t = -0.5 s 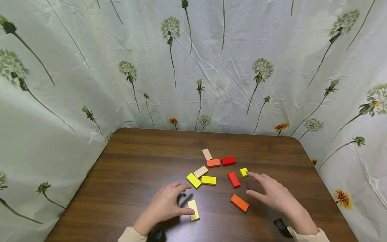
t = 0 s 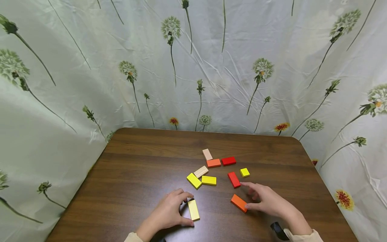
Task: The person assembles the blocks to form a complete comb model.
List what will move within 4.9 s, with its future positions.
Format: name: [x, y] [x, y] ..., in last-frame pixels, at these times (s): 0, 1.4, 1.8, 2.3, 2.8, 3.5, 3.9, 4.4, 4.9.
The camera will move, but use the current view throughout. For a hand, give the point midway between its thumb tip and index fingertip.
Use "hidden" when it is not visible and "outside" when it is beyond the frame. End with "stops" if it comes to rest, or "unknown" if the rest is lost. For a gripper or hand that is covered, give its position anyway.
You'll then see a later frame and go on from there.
pale yellow rectangular block: [193, 210] [193, 210] [189, 204] [173, 176] [173, 157] [178, 155] stops
left hand: [193, 213] [190, 215] [186, 209] [170, 179] [170, 161] [175, 157] stops
right hand: [241, 198] [237, 207] stops

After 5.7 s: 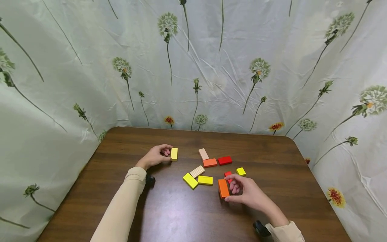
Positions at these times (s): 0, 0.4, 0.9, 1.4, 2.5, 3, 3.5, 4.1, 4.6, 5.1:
orange rectangular block: [223, 188] [212, 177] [199, 170] [186, 166] [173, 166] stops
right hand: [224, 191] [211, 181] [198, 174] [185, 170] [172, 168] [173, 170] [173, 170] [172, 170] [172, 169] [171, 167]

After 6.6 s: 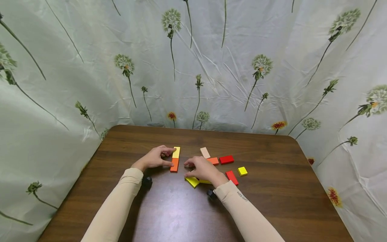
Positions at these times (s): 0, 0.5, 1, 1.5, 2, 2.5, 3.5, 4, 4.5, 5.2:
bright yellow rectangular block: [192, 181] [192, 181] [191, 171] [190, 173] [187, 173] [188, 175] [175, 171] stops
right hand: [182, 173] [187, 173] [188, 173] [188, 175] [185, 175] [186, 177] [175, 174] [173, 173] stops

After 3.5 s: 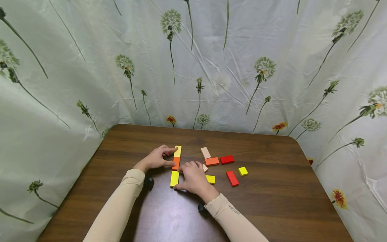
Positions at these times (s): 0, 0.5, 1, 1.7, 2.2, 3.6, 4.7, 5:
right hand: [174, 182] [173, 181] [172, 179] [172, 178] [172, 179] [190, 169] [235, 164] [244, 168]

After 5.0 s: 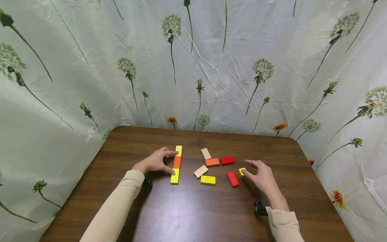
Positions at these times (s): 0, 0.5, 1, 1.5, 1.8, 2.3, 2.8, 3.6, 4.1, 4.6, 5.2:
small yellow square block: [242, 171] [242, 171] [243, 172] [244, 172] [244, 172] [244, 170] [246, 171] [232, 171] [212, 178] [197, 184] [182, 188]
right hand: [243, 168] [247, 176] [245, 176] [244, 176] [243, 176] [246, 176] [248, 176] [235, 175] [214, 182] [198, 187] [184, 192]

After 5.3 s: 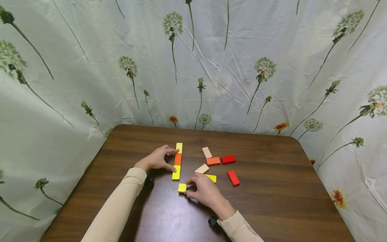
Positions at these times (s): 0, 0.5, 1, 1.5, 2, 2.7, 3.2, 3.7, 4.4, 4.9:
small yellow square block: [182, 188] [178, 188] [176, 185] stops
right hand: [183, 191] [179, 190] [178, 188] [176, 186] [176, 185] [176, 185] [176, 185] [176, 186] [200, 181] [210, 184]

